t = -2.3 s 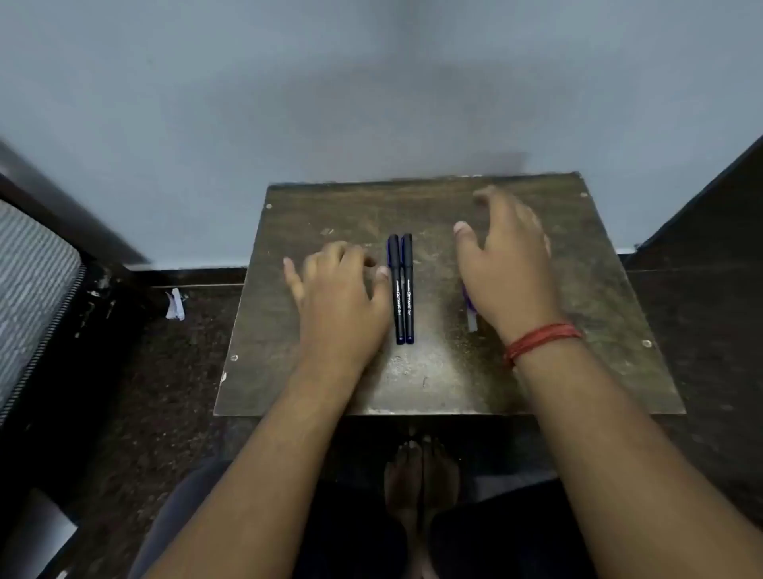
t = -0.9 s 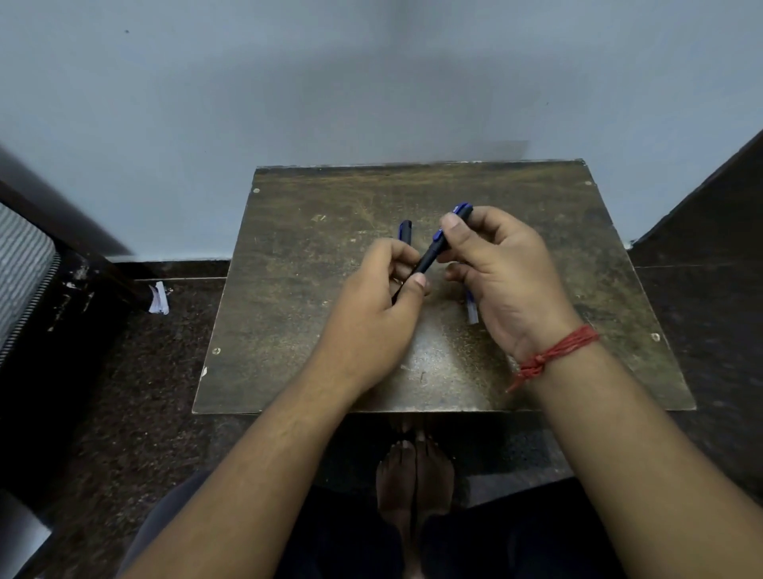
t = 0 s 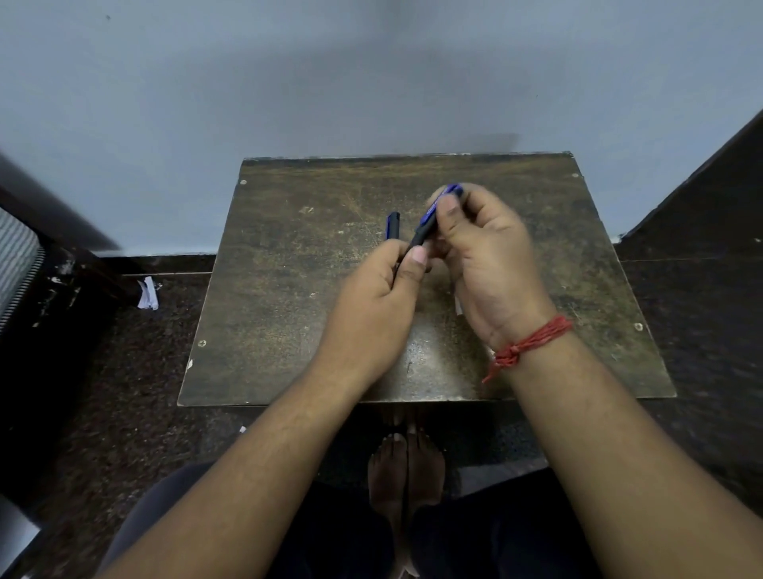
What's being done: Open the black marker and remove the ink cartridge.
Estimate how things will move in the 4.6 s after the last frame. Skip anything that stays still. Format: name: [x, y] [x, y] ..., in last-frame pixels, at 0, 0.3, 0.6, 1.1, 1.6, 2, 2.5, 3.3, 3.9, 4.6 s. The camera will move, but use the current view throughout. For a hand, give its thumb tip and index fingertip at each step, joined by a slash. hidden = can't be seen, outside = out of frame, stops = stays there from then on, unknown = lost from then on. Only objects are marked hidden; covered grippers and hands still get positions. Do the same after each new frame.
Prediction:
black pen barrel: [402, 263] [395, 270] [385, 265] [394, 266] [405, 276] [403, 276] [402, 278] [399, 284] [400, 291] [402, 291]
black pen cap with blue clip: [438, 209] [513, 215] [500, 236] hidden hidden hidden hidden hidden hidden hidden
black pen grip with blue tip: hidden [404, 231] [395, 228] [410, 225] [426, 234] [420, 228] [417, 233] [417, 231] [417, 233] [426, 230]
left hand: [420, 246]/[428, 272] [396, 247]/[420, 268] [385, 249]/[411, 256] [399, 247]/[409, 268] [404, 251]/[426, 280] [401, 245]/[422, 274] [400, 248]/[422, 274] [398, 252]/[422, 274] [402, 257]/[425, 275] [403, 256]/[427, 277]
right hand: [440, 202]/[434, 208] [510, 206]/[498, 207] [500, 228]/[518, 239] [443, 197]/[438, 235] [415, 232]/[420, 240] [420, 217]/[408, 217] [428, 213]/[425, 206] [423, 228]/[410, 218] [416, 222]/[415, 228] [430, 226]/[414, 223]

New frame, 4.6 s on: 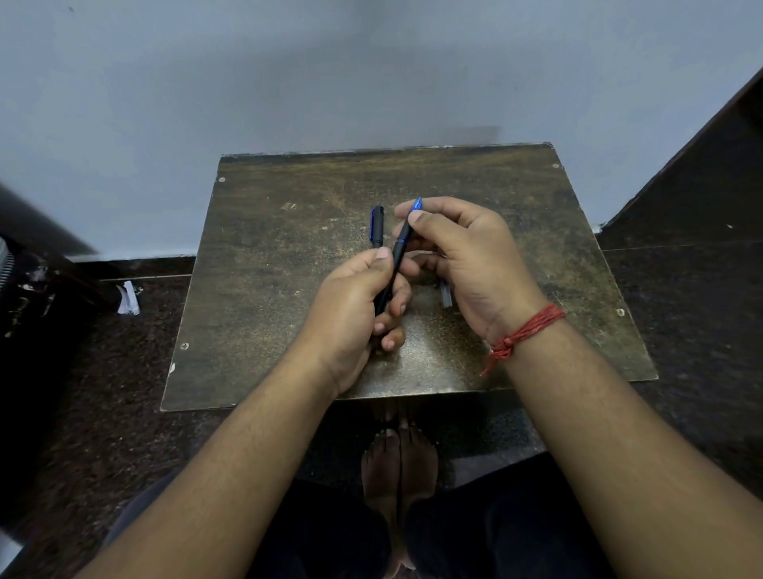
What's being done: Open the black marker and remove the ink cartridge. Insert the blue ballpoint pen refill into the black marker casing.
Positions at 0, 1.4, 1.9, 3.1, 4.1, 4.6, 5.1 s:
black pen barrel: [389, 284] [393, 285] [399, 286] [388, 281] [403, 275] [404, 275] [388, 283]
black pen grip with blue tip: [410, 222] [420, 215] [517, 172] [509, 236] stops
blue ink refill: hidden [410, 241] [426, 228] [409, 224] [536, 215] [519, 231] [523, 238]
left hand: [388, 250]/[413, 269] [393, 252]/[421, 271] [399, 256]/[431, 251] [387, 251]/[413, 242] [401, 259]/[431, 255] [401, 259]/[432, 256] [387, 252]/[410, 267]
right hand: [414, 218]/[398, 216] [427, 210]/[416, 206] [522, 166]/[524, 164] [398, 217]/[407, 239] [537, 208]/[529, 202] [527, 215]/[522, 212] [521, 191]/[517, 193]

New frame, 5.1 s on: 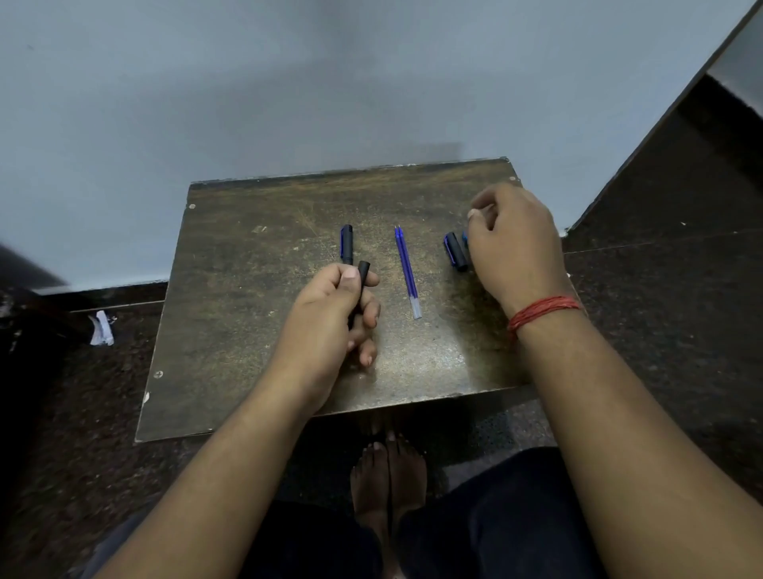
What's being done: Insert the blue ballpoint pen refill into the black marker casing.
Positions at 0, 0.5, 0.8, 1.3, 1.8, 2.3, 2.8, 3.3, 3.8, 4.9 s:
blue ink refill: [407, 272] [407, 272] [407, 270] [405, 257] [403, 252] [390, 256] [368, 258] [419, 219] [413, 217] [365, 255]
left hand: [354, 269]/[377, 282] [345, 267]/[369, 273] [346, 265]/[368, 272] [346, 266]/[368, 272] [349, 267]/[371, 273] [351, 268]/[378, 268] [350, 263]/[377, 261] [351, 272]/[378, 271] [359, 274]/[385, 281] [354, 274]/[383, 282]
right hand: [477, 205]/[474, 206] [410, 251]/[414, 251] [413, 251]/[414, 243] [415, 254]/[422, 229] [418, 255]/[424, 227] [380, 252]/[407, 228] [362, 242]/[358, 243] [432, 196]/[432, 207] [428, 193]/[422, 200] [365, 240]/[366, 250]

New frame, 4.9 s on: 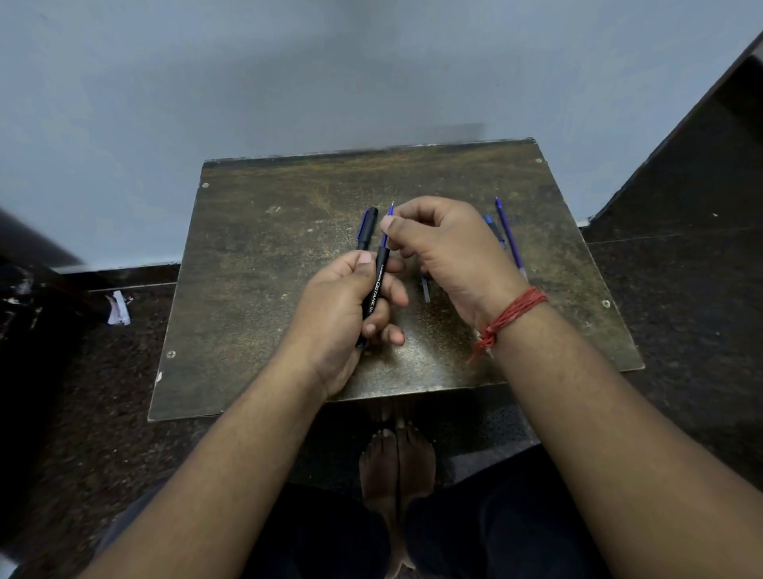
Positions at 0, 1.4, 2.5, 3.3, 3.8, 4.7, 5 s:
black pen grip with blue tip: [494, 229] [432, 200] [422, 205] [398, 228] stops
blue ink refill: [385, 236] [396, 234] [405, 243] hidden hidden hidden hidden
right hand: [384, 221]/[386, 231] [435, 194]/[431, 190] [425, 203]/[417, 193] [384, 225]/[396, 234] [390, 218]/[399, 218] [393, 217]/[396, 221] [403, 207]/[398, 212]

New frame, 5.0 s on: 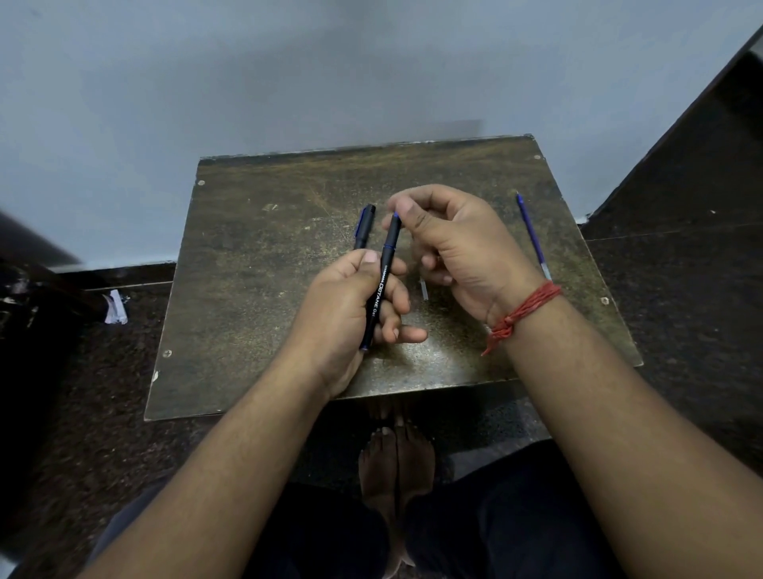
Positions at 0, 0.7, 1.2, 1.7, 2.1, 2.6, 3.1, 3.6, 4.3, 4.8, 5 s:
black pen barrel: [376, 297] [381, 299] [376, 296] [378, 295] [381, 293] [370, 291] [372, 291] [382, 298] [377, 297] [364, 274] [369, 268]
black pen cap with blue clip: hidden hidden hidden hidden hidden [469, 222] [427, 192] [441, 188] [396, 218] [372, 204] [372, 202]
black pen grip with blue tip: [395, 227] [396, 229] [390, 227] [398, 228] [395, 229] [383, 217] [386, 221] [402, 227] hidden hidden hidden
left hand: [381, 252]/[405, 267] [382, 253]/[407, 271] [376, 251]/[403, 265] [385, 245]/[403, 263] [380, 245]/[401, 265] [368, 242]/[394, 258] [369, 243]/[395, 260] [383, 249]/[408, 269] [378, 249]/[402, 267] [352, 239]/[379, 265] [354, 237]/[375, 270]
right hand: [399, 205]/[394, 209] [390, 209]/[404, 219] [387, 213]/[401, 224] [397, 215]/[394, 223] [392, 214]/[391, 223] [459, 220]/[469, 212] [428, 199]/[424, 187] [438, 178]/[444, 187] [393, 216]/[393, 200] [360, 228]/[371, 180] [365, 223]/[380, 220]

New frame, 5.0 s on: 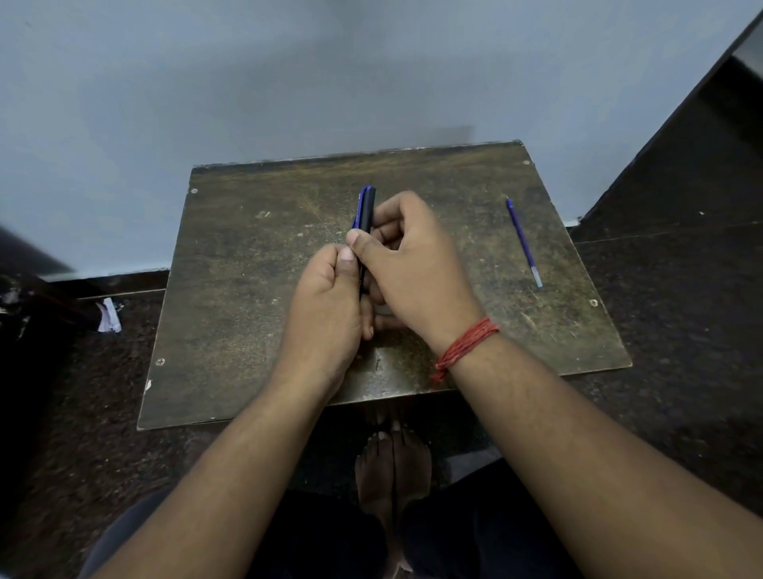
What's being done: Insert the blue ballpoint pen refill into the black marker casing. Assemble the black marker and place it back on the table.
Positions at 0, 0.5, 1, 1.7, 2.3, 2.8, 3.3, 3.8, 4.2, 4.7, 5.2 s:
black pen barrel: [361, 275] [493, 215] [491, 251] [491, 260] [491, 260] [491, 260] [491, 260] hidden hidden hidden hidden
black pen cap with blue clip: [364, 209] [483, 180] [480, 210] [471, 210] stops
black pen with blue tip: hidden [356, 268] [356, 268] [345, 275] [350, 250] [356, 260] [358, 254] [364, 252] [369, 260] [359, 251] [355, 248]
black pen cap with blue clip: [358, 229] [358, 229] [358, 229] [358, 229] [369, 200] [378, 220] [384, 219] [391, 222] [400, 220] [442, 223] [429, 231]
left hand: [347, 244]/[368, 276] [334, 236]/[349, 244] [305, 232]/[316, 232] [355, 273]/[342, 263] [349, 260]/[344, 251] [364, 259]/[363, 252] [373, 247]/[385, 260] [374, 246]/[385, 264] [373, 250]/[398, 267] [356, 248]/[382, 260] [354, 247]/[380, 257]
right hand: [357, 230]/[372, 227] [478, 190]/[487, 201] [471, 215]/[490, 211] [361, 239]/[374, 230] [384, 211]/[393, 219] [364, 232]/[370, 232] [366, 232]/[370, 231] [377, 238]/[376, 230] [388, 233]/[386, 222] [429, 213]/[451, 200] [421, 226]/[434, 220]

